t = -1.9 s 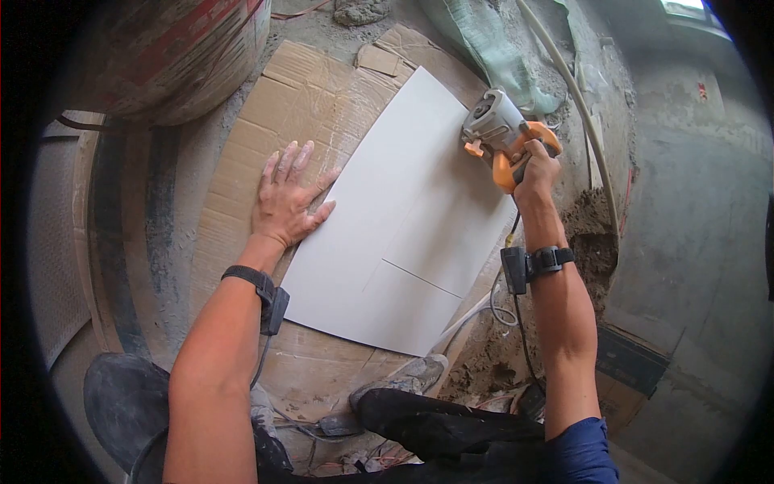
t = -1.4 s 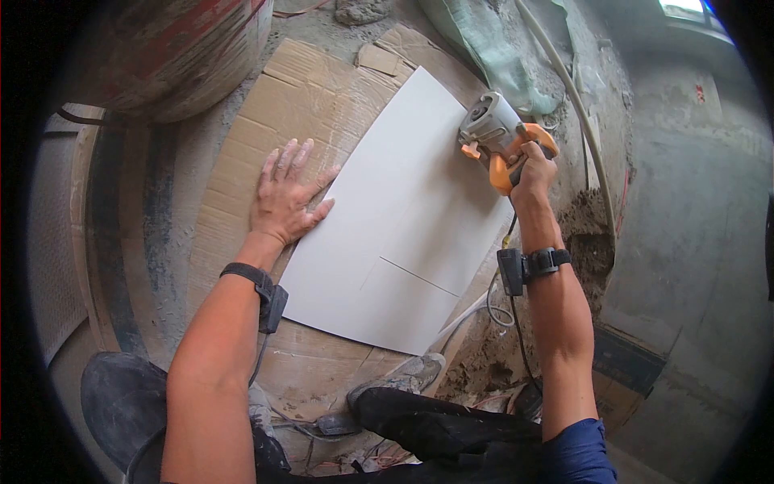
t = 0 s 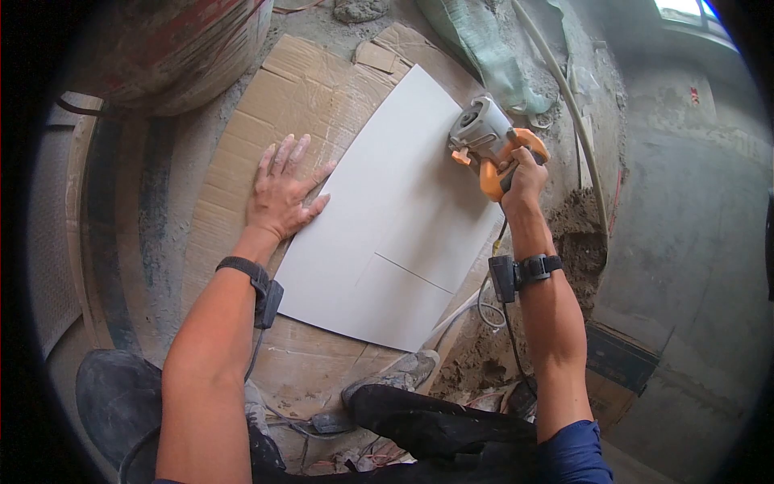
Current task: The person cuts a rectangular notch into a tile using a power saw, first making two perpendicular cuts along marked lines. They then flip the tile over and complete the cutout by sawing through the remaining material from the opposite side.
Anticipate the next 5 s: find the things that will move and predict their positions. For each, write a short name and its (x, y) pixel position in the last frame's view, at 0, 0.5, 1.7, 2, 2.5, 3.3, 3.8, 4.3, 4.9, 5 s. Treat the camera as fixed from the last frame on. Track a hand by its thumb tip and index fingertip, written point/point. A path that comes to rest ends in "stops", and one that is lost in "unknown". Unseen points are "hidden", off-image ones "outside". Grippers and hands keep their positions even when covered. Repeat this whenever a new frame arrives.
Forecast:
orange and grey power saw: (493, 144) (492, 146) (489, 153) (489, 153) (487, 157) (485, 163) (483, 167) (479, 171) stops
right hand: (517, 148)/(517, 148) (515, 153)/(515, 151) (511, 162)/(511, 158) (510, 164)/(510, 160) (510, 167)/(509, 166) (506, 173)/(507, 168) (504, 177)/(505, 174) (502, 182)/(502, 176) (498, 190)/(498, 183) (498, 190)/(499, 183)

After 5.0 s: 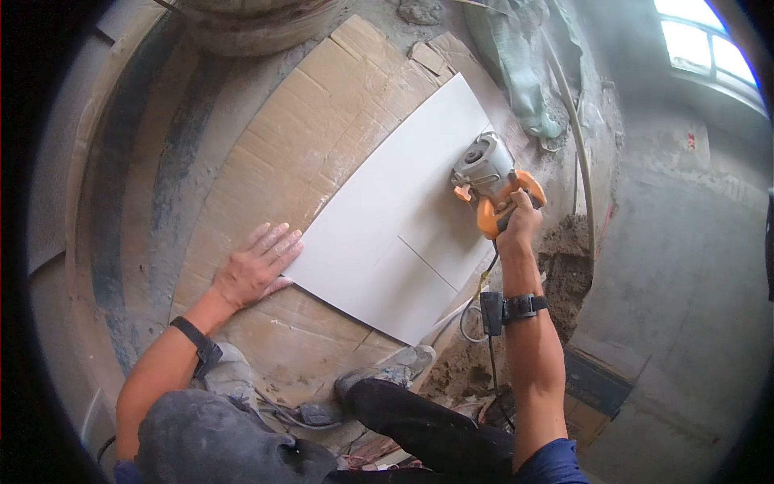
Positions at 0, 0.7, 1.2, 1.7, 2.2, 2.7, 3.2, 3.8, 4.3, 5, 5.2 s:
orange and grey power saw: (495, 178) (491, 185) (488, 189) (487, 194) (486, 196) (484, 200) (482, 203) (480, 206) (478, 211) (474, 216) (474, 218)
right hand: (514, 193)/(513, 188) (510, 201)/(512, 194) (508, 205)/(508, 200) (508, 211)/(509, 204) (506, 214)/(507, 207) (504, 217)/(507, 210) (502, 219)/(505, 211) (500, 225)/(507, 216) (499, 230)/(503, 223) (495, 236)/(498, 230) (496, 236)/(499, 232)

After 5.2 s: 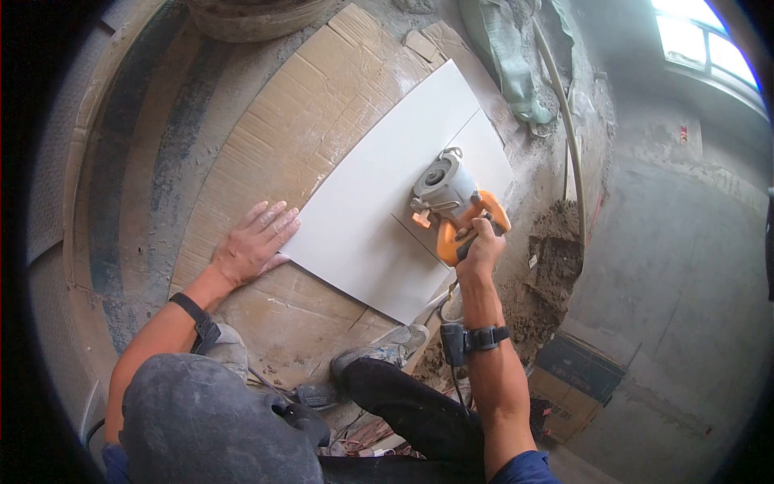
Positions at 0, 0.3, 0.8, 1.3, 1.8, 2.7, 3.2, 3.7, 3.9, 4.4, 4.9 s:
orange and grey power saw: (455, 201) (453, 204) (451, 207) (448, 210) (446, 214) (441, 222) (439, 226) (437, 228) (436, 229) (436, 230) (500, 273)
right hand: (477, 218)/(479, 215) (472, 223)/(477, 212) (469, 228)/(474, 215) (467, 232)/(473, 224) (463, 236)/(474, 224) (463, 243)/(468, 234) (459, 247)/(466, 238) (456, 249)/(461, 243) (454, 252)/(460, 241) (452, 253)/(459, 237) (527, 290)/(524, 279)

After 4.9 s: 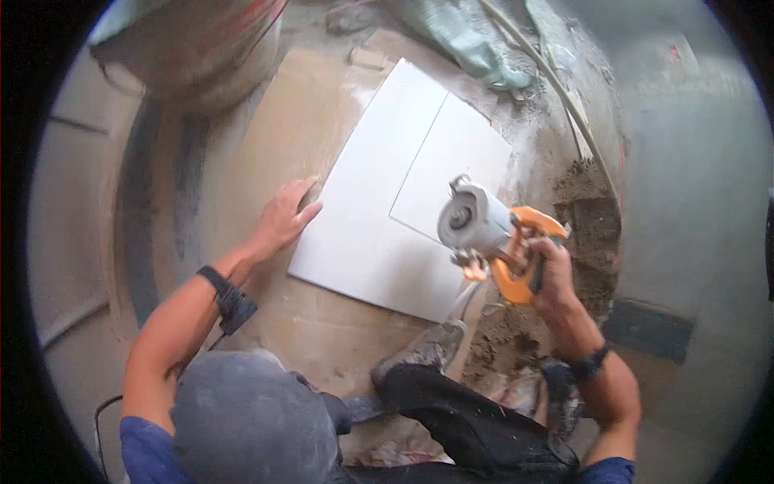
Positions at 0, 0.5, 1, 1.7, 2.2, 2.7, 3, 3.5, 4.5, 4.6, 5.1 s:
orange and grey power saw: (496, 236) (532, 277) (520, 290) (531, 304) (491, 300) (475, 294) (472, 295) stops
large white tile: (373, 185) (355, 182) (350, 184) (401, 212) (393, 220) (384, 220) (384, 217) (383, 217) (380, 213) stops
left hand: (318, 208)/(312, 181) (387, 108)/(365, 111) (396, 92)/(374, 98) (471, 124)/(403, 97) (463, 138)/(413, 114) (433, 129)/(407, 103) (422, 119)/(397, 98) (423, 116)/(404, 95) (415, 106)/(396, 87) stops
right hand: (531, 245)/(526, 235) (565, 309)/(562, 300) (546, 317)/(544, 307) (555, 323)/(550, 308) (519, 303)/(517, 293) (505, 295)/(503, 288) stops

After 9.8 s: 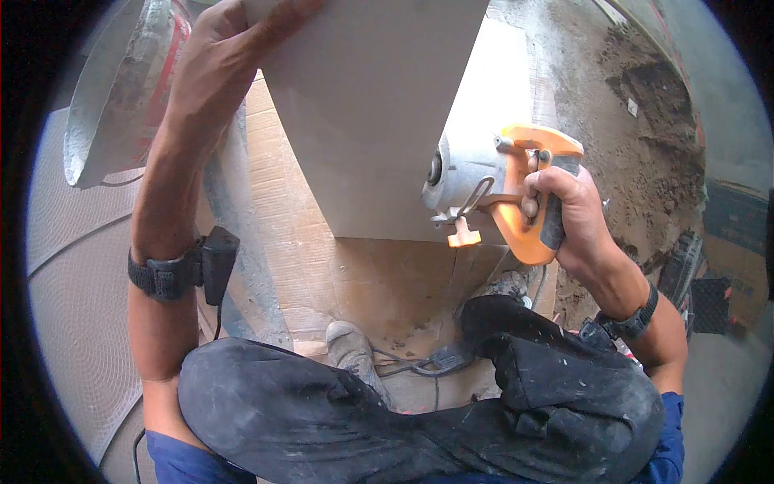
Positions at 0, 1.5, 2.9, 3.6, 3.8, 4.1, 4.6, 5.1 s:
orange and grey power saw: (495, 184) (502, 177) (581, 160) (588, 133) (578, 115) (573, 101) (580, 97) (576, 93)
large white tile: (369, 125) (367, 121) (376, 98) (381, 115) (372, 118) (368, 122) (386, 103) (383, 121)
left hand: (292, 7)/(298, 3) (285, 8)/(287, 6) outside/(311, 6) outside/(363, 12) (359, 8)/(349, 24) (360, 33)/(342, 38) (450, 108)/(445, 88) (523, 208)/(528, 197)
right hand: (534, 176)/(532, 166) (544, 170)/(541, 161) (620, 165)/(610, 156) (615, 130)/(609, 127) (604, 110)/(599, 107) (599, 97)/(593, 94) (605, 94)/(598, 90) (604, 88)/(598, 85)

